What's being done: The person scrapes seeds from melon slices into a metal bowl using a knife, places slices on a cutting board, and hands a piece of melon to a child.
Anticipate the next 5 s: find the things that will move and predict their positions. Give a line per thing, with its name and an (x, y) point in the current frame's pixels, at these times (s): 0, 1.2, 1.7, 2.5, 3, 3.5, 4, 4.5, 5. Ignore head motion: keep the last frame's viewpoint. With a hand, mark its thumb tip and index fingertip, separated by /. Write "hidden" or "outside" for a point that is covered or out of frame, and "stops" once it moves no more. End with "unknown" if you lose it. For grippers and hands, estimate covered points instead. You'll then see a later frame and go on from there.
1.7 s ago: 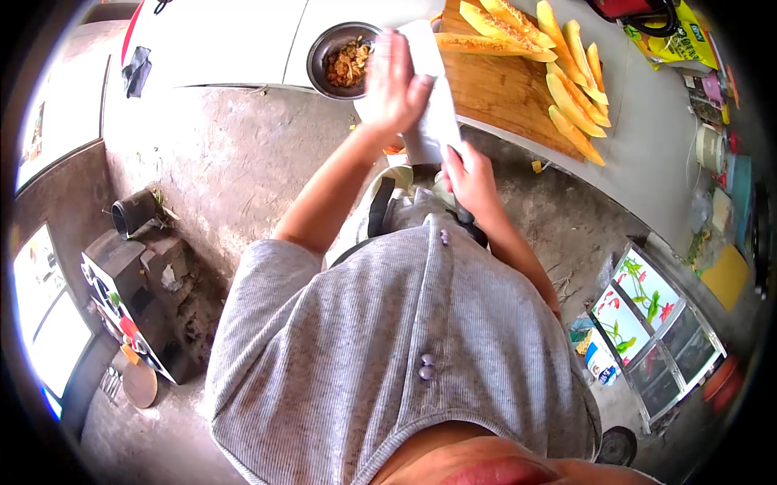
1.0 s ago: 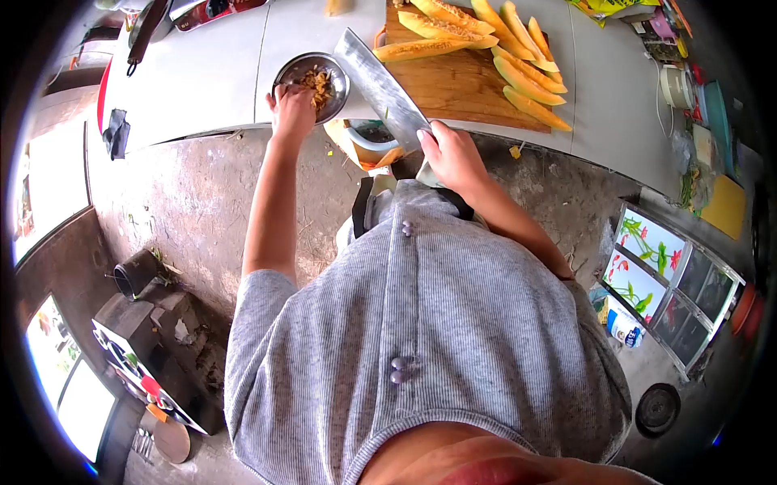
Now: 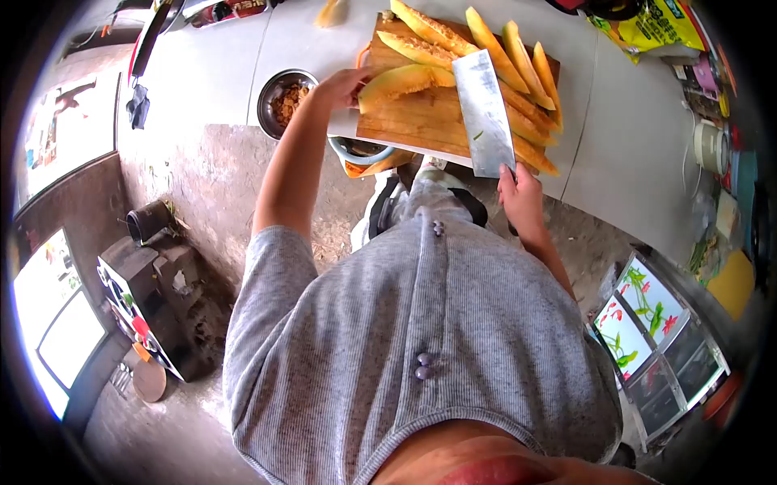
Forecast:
steel cleaver: (486, 116) (294, 125) (304, 115) (304, 109) (286, 125) (307, 111) (307, 121) (300, 93) (299, 99)
orange melon slice: (403, 80) (236, 148) (232, 150) (246, 140) (247, 149) (236, 147) (217, 140) (234, 139) (243, 132)
left hand: (379, 72)/(383, 70) (238, 150)/(246, 141) (233, 160)/(245, 150) (251, 134)/(270, 120) (254, 139)/(259, 130) (243, 141)/(244, 129) (238, 148)/(230, 128) (239, 131)/(257, 129) (242, 120)/(261, 118)
right hand: (504, 171)/(507, 182) (329, 152)/(348, 155) (333, 152)/(347, 164) (337, 137)/(357, 145) (325, 152)/(346, 159) (339, 143)/(356, 156) (341, 134)/(356, 146) (341, 124)/(361, 126) (345, 118)/(356, 114)

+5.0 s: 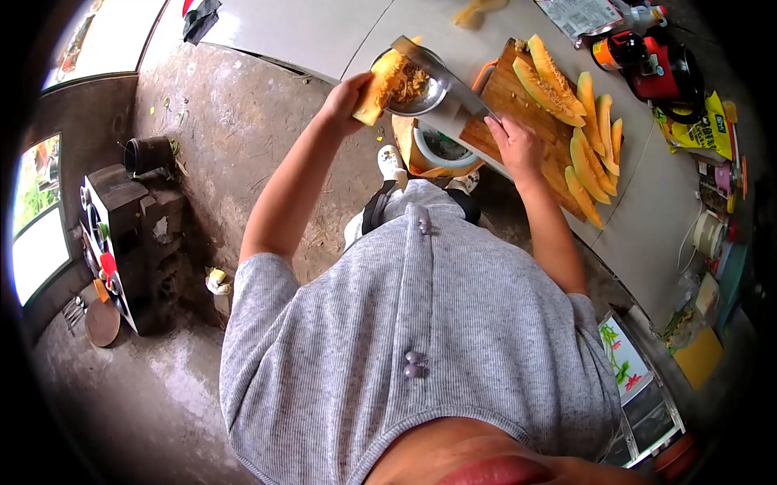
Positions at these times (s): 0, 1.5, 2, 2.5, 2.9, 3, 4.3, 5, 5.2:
steel cleaver: (447, 80) (440, 104) (453, 79) (450, 94) (459, 89) (458, 93) (457, 95) (442, 106) (463, 102)
orange melon slice: (382, 82) (382, 63) (384, 66) (384, 64) (386, 64) (386, 65) (385, 65) (392, 56) (389, 56)
left hand: (366, 71)/(385, 78) (374, 56)/(385, 53) (371, 56)/(383, 62) (370, 54)/(381, 63) (371, 56)/(383, 64) (371, 57)/(383, 65) (371, 59)/(384, 66) (378, 49)/(392, 57) (375, 48)/(388, 49)
right hand: (490, 120)/(495, 121) (486, 135)/(493, 130) (494, 120)/(501, 121) (494, 132)/(500, 132) (500, 130)/(511, 139) (499, 133)/(510, 141) (501, 137)/(508, 139) (499, 143)/(503, 139) (505, 148)/(511, 148)

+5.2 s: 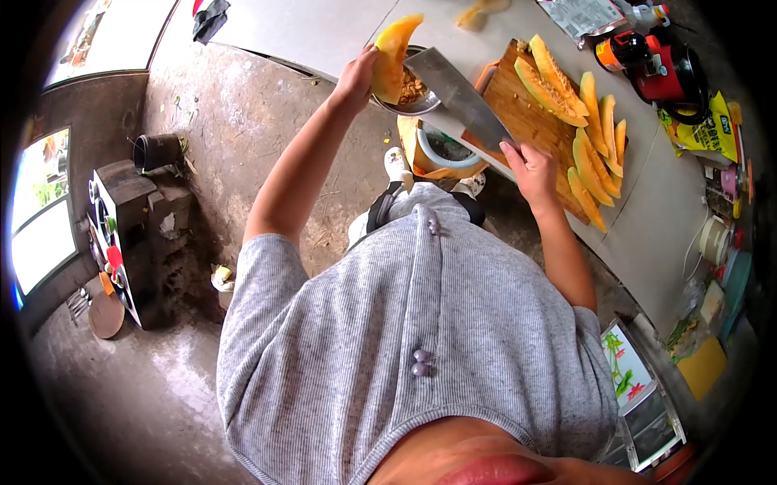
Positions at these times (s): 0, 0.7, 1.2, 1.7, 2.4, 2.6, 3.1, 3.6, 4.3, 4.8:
steel cleaver: (461, 101) (444, 117) (444, 111) (441, 111) (438, 108) (462, 97) (438, 115) (442, 109) (442, 112) (451, 106)
left hand: (376, 49)/(389, 49) (371, 47)/(372, 34) (366, 49)/(373, 39) (363, 51)/(376, 55) (370, 41)/(376, 31) (367, 43)/(375, 35) (367, 43)/(378, 37) (365, 52)/(379, 55) stops
right hand: (504, 147)/(510, 146) (489, 157)/(500, 167) (481, 151)/(494, 165) (488, 149)/(494, 149) (487, 148)/(495, 151) (497, 141)/(507, 149) (487, 148)/(496, 154) (486, 147)/(497, 158) (490, 152)/(493, 150) (495, 151)/(503, 156)

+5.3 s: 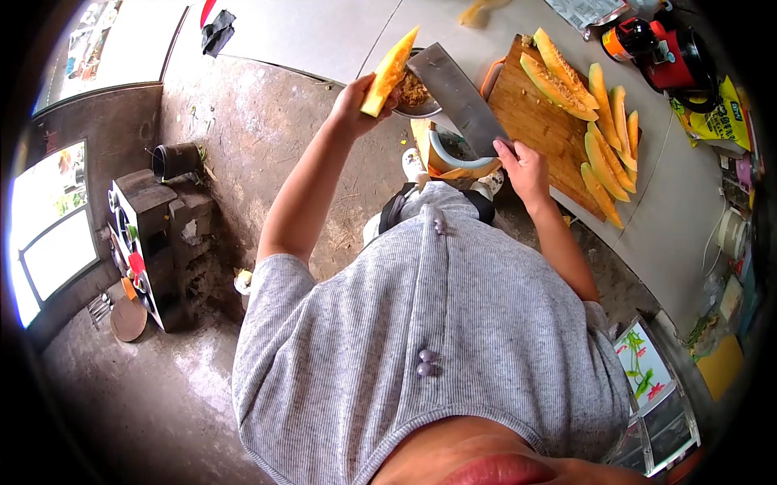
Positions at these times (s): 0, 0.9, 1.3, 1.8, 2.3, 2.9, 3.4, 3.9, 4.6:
steel cleaver: (460, 101) (447, 110) (443, 109) (457, 99) (451, 101) (450, 98) (443, 100) (463, 106) (507, 105)
orange melon slice: (391, 72) (391, 76) (387, 87) (385, 91) (381, 85) (378, 79) (386, 83) (378, 90) (408, 94)
left hand: (372, 74)/(391, 79) (379, 79)/(398, 86) (375, 92)/(395, 95) (369, 97)/(386, 102) (363, 85)/(375, 91) (360, 82)/(373, 85) (372, 92)/(389, 97) (358, 105)/(370, 109) (380, 103)/(397, 111)
right hand: (497, 143)/(505, 150) (489, 151)/(493, 152) (486, 149)/(490, 151) (489, 139)/(494, 146) (490, 138)/(500, 150) (484, 139)/(495, 150) (484, 140)/(489, 148) (494, 147)/(505, 160) (529, 162)/(537, 181)

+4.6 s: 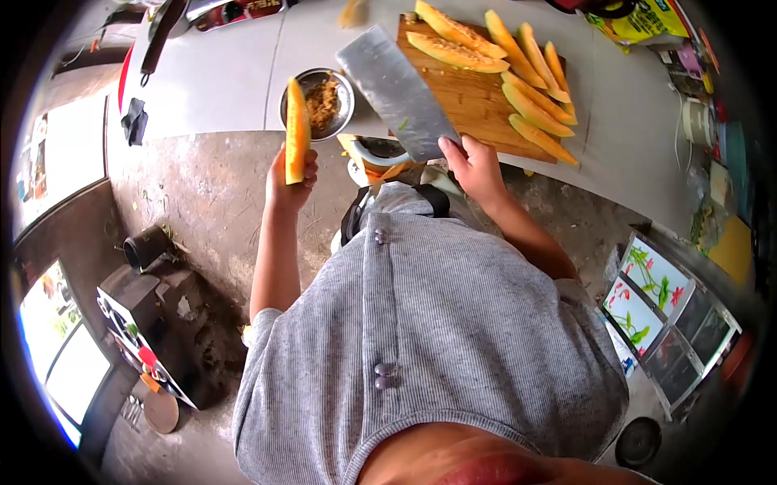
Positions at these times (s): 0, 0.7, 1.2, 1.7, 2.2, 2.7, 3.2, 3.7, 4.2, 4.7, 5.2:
steel cleaver: (399, 96) (566, 125) (557, 124) (550, 124) (541, 128) (479, 120) (447, 92) (458, 86) (442, 84) (440, 95) (340, 68)
orange melon slice: (297, 130) (489, 117) (503, 121) (496, 119) stops
orange melon slice: (456, 55) (456, 55) (456, 55) (456, 55) (466, 58) (400, 59) (318, 107) (285, 111) (282, 112) (296, 108) (287, 115)
left hand: (284, 142)/(303, 143) (473, 126)/(487, 135) (490, 135)/(496, 142) (432, 47)/(433, 26) (439, 63)/(451, 41) (387, 87)/(390, 68) (306, 109)/(328, 105) (275, 117)/(298, 113) (273, 121)/(296, 118) (284, 118)/(307, 118) (276, 121)/(297, 121)
right hand: (441, 144)/(458, 157) (571, 173)/(566, 189) (564, 170)/(559, 185) (557, 170)/(553, 185) (552, 177)/(550, 193) (488, 177)/(490, 160) (460, 143)/(470, 126) (475, 136)/(481, 124) (473, 130)/(475, 117) (467, 147)/(471, 134) (390, 92)/(410, 95)

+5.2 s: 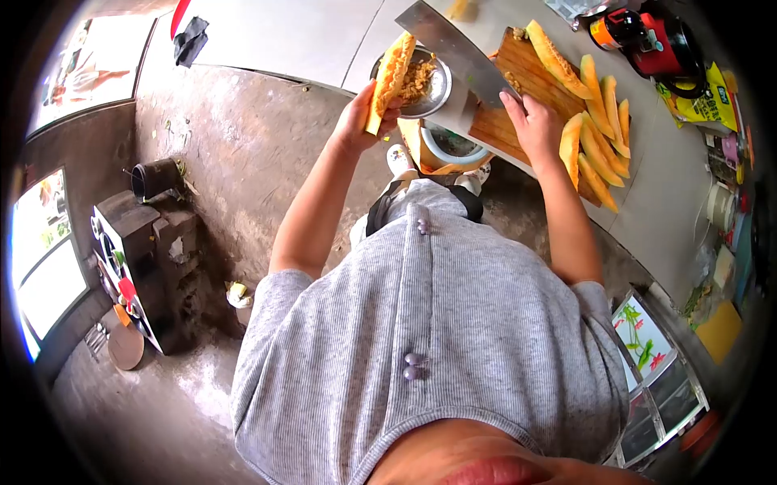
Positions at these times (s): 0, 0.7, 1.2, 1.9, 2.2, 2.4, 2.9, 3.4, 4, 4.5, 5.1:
steel cleaver: (461, 56) (442, 79) (458, 55) (451, 68) (438, 89) (440, 101) (446, 79) (457, 68) (439, 76) (442, 76) (461, 87)
orange melon slice: (390, 79) (388, 74) (392, 64) (393, 68) (393, 64) (394, 58) (401, 49) (396, 53) (388, 54) (394, 54) (393, 42)
left hand: (373, 81)/(395, 89) (371, 75)/(392, 86) (376, 66)/(393, 77) (375, 68)/(394, 83) (375, 64)/(394, 77) (376, 56)/(395, 67) (384, 52)/(402, 60) (378, 55)/(391, 52) (374, 61)/(384, 48) (374, 59)/(390, 48) (374, 48)/(386, 43)
right hand: (504, 97)/(516, 106) (492, 107)/(512, 118) (500, 94)/(517, 110) (496, 106)/(511, 117) (490, 122)/(501, 127) (494, 130)/(505, 134) (497, 116)/(508, 120) (507, 115)/(522, 126) (501, 109)/(521, 119) (503, 108)/(518, 115) (511, 127)/(523, 131)

